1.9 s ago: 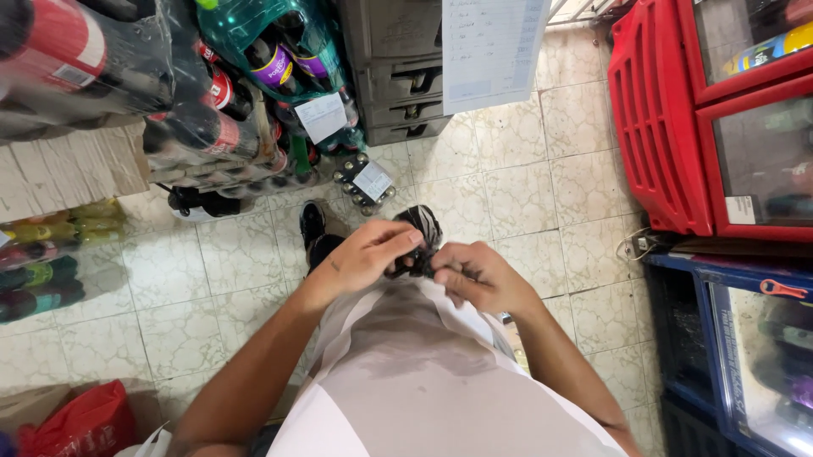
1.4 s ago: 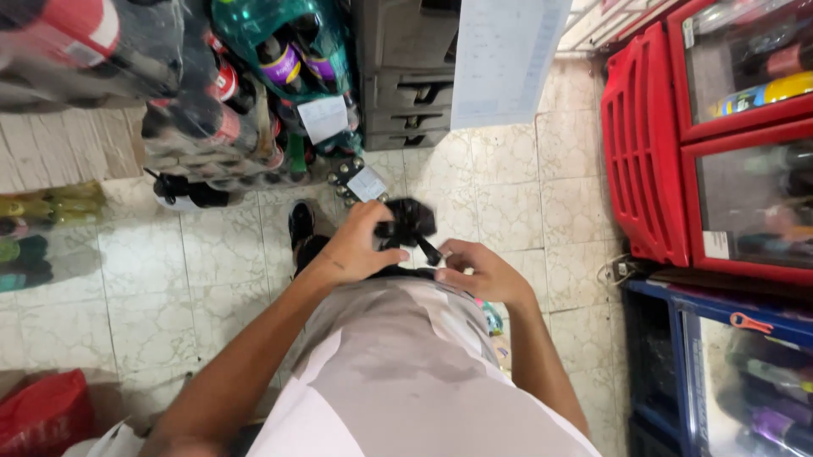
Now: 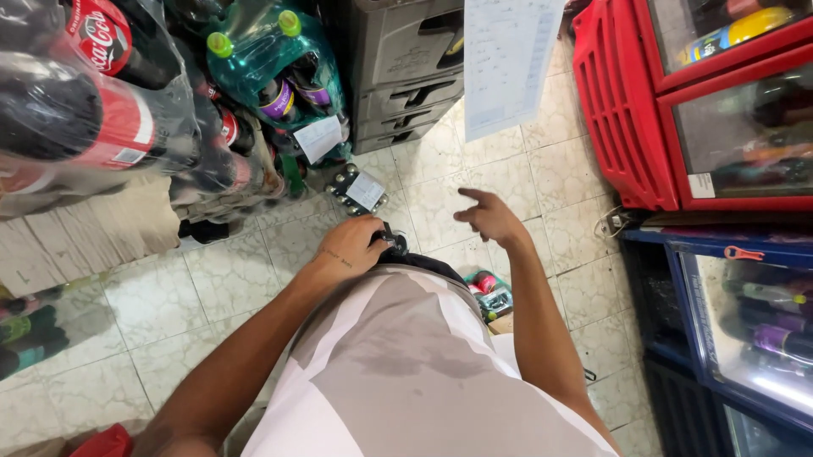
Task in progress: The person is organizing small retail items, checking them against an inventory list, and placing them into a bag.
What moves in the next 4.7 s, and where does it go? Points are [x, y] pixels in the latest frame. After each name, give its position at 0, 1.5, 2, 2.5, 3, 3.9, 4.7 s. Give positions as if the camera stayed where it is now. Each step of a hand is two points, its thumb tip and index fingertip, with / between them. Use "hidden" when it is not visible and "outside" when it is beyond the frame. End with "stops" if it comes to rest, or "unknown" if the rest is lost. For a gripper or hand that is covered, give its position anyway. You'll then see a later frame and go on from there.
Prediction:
small black plastic bag: [391, 241] [364, 254] [371, 258] [373, 261] [377, 261] [388, 254] [385, 248]
left hand: [384, 240]/[384, 233] [384, 264]/[373, 274] [392, 273]/[386, 284] [391, 277]/[386, 287] [398, 281]/[390, 280] [409, 277]/[398, 272] [407, 274]/[395, 267]
right hand: [459, 213]/[462, 191] [413, 76]/outside [390, 60]/outside [384, 72]/[409, 0] [401, 219]/[409, 186] [410, 216]/[425, 196] [404, 201]/[417, 179]

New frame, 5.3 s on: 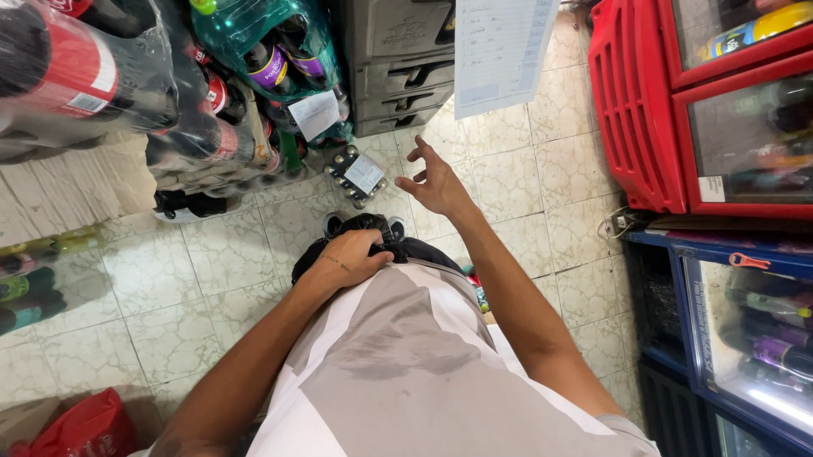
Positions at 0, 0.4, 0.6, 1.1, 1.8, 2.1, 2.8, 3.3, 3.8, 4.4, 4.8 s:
small black plastic bag: [372, 226] [371, 227] [372, 227] [371, 228] [424, 253] [427, 254] [441, 203] [434, 200] [406, 198] [392, 236] [374, 216]
left hand: [392, 254]/[381, 247] [392, 255]/[381, 248] [392, 255]/[381, 247] [388, 254]/[380, 252] [414, 263]/[405, 262] [418, 256]/[411, 258] [415, 251]/[417, 237] [413, 252]/[400, 242] [396, 232]/[384, 228] [388, 250]/[392, 235] [367, 215]/[360, 193]
right hand: [396, 181]/[410, 160] [398, 181]/[414, 152] [400, 182]/[414, 158] [399, 179]/[420, 149] [397, 223]/[397, 234] [398, 227]/[395, 234] [464, 175]/[426, 186] [459, 179]/[426, 179] [423, 184]/[409, 182] [390, 232]/[380, 217] [410, 194]/[406, 200]

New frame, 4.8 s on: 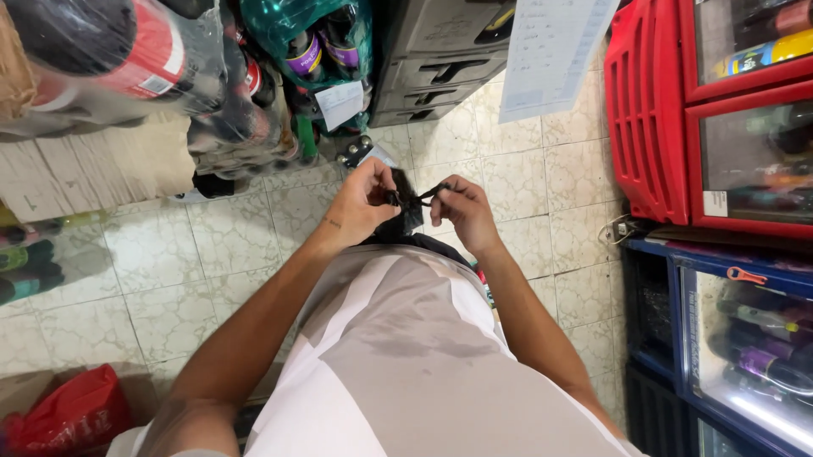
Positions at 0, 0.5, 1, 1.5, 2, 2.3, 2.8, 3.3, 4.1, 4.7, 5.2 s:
small black plastic bag: [404, 213] [396, 199] [427, 147] [462, 56] [482, 56] [482, 55] [482, 49] [517, 35] [538, 21] [523, 34] [527, 8]
white order form with long handwritten list: [551, 51] [551, 51] [551, 51] [551, 51] [551, 51] [551, 51] [551, 51] [570, 64] [639, 37] [600, 100] [529, 78]
left hand: [398, 212]/[393, 190] [408, 194]/[403, 175] [425, 134]/[424, 125] outside outside outside outside outside outside outside outside
right hand: [439, 193]/[435, 199] [402, 203]/[397, 197] [436, 136]/[438, 131] [486, 55]/[483, 10] [500, 48]/outside [508, 45]/outside [514, 38]/[512, 5] outside outside outside outside

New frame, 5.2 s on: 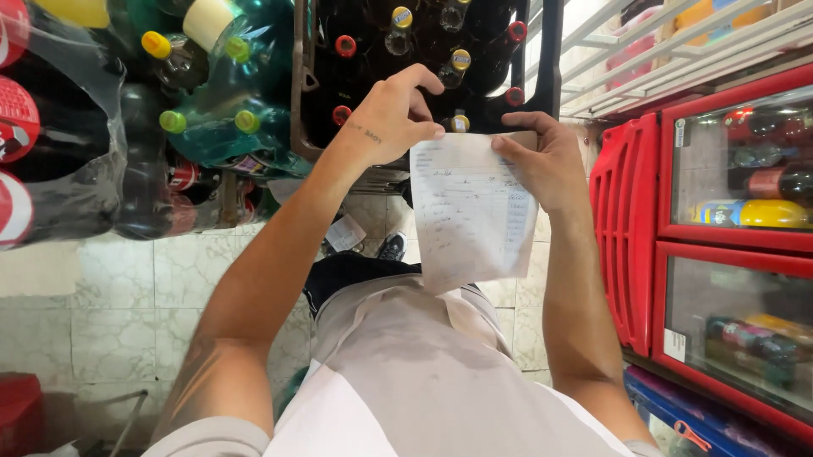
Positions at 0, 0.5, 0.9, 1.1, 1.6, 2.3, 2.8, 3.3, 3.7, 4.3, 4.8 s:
white order form with long handwritten list: [473, 209] [467, 198] [470, 223] [465, 213] [496, 240] [464, 211] [460, 222] [462, 219] [466, 223] [445, 239] [445, 217]
left hand: [444, 132]/[439, 94] [444, 104]/[442, 104] [448, 117]/[446, 114] [457, 130]/[449, 113] [451, 135]/[460, 127] [452, 136]/[446, 128] [446, 138]/[440, 132] [445, 136]/[440, 132] [447, 133]/[438, 135] [443, 143]/[440, 135] [423, 157]/[413, 113]
right hand: [493, 141]/[500, 126] [505, 138]/[522, 114] [512, 151]/[528, 122] [514, 166]/[530, 135] [509, 184]/[507, 139] [508, 143]/[538, 114] [475, 126]/[471, 116] [461, 114]/[467, 78] [463, 105]/[463, 76] [451, 128]/[446, 131] [452, 129]/[451, 118]

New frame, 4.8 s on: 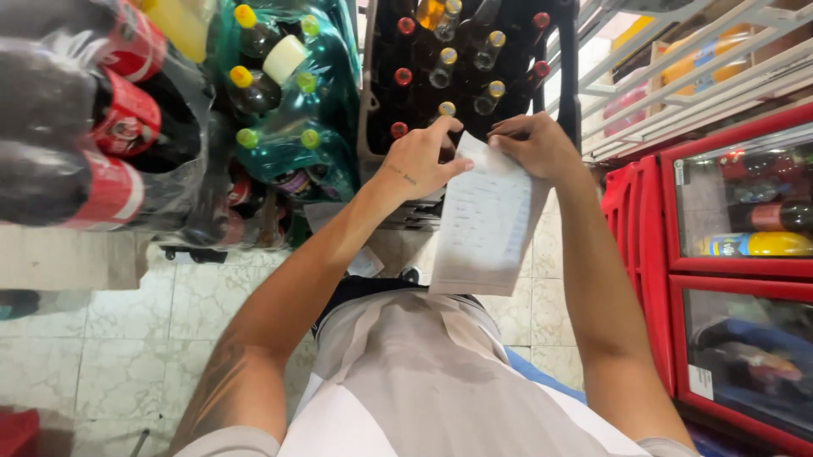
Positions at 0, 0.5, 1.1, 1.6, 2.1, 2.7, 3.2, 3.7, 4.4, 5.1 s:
left hand: [468, 167]/[457, 132] [348, 245]/[355, 219] [388, 278]/[389, 288] [442, 272]/[441, 268] [322, 351]/[320, 349] outside/[48, 456] outside outside outside outside
right hand: [492, 144]/[489, 136] [558, 166]/[559, 156] [518, 290]/[520, 288] [532, 289]/[534, 292] [441, 321]/[444, 306] [180, 380]/[171, 371] outside outside outside outside

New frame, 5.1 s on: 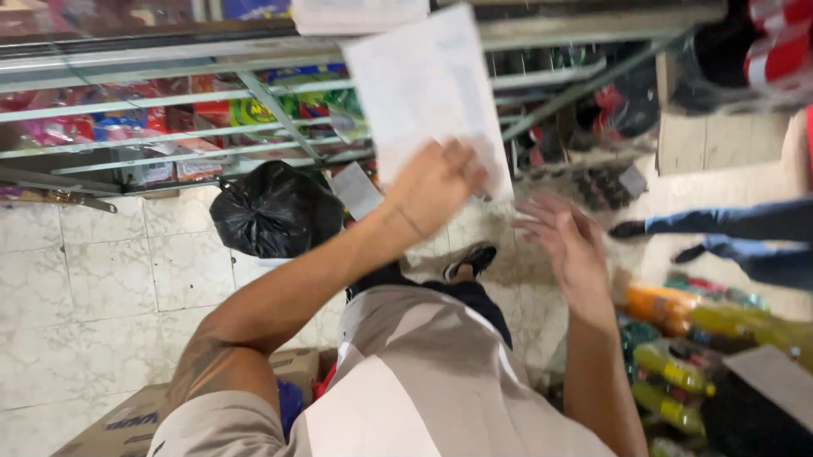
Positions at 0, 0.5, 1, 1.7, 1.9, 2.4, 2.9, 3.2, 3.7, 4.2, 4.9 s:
white order form with few handwritten lines: [426, 102] [558, 192] [579, 146] [595, 109] [592, 110] [602, 97] [611, 91] [604, 94] [546, 80] outside outside
left hand: [475, 180]/[469, 178] [499, 234]/[493, 221] [509, 171]/[507, 186] [544, 132]/[538, 134] [524, 116]/[524, 136] [548, 101]/[539, 109] [557, 67]/[566, 86] [575, 98]/[570, 92] [494, 84]/[492, 76] outside outside
right hand: [560, 208]/[540, 198] [569, 204]/[564, 203] [595, 141]/[598, 143] [614, 116]/[616, 115] [622, 113]/[620, 113] [636, 102]/[633, 105] [642, 98]/[636, 101] [638, 100]/[632, 99] [600, 125]/[588, 114] [591, 150]/[577, 140] [666, 208]/[650, 199]

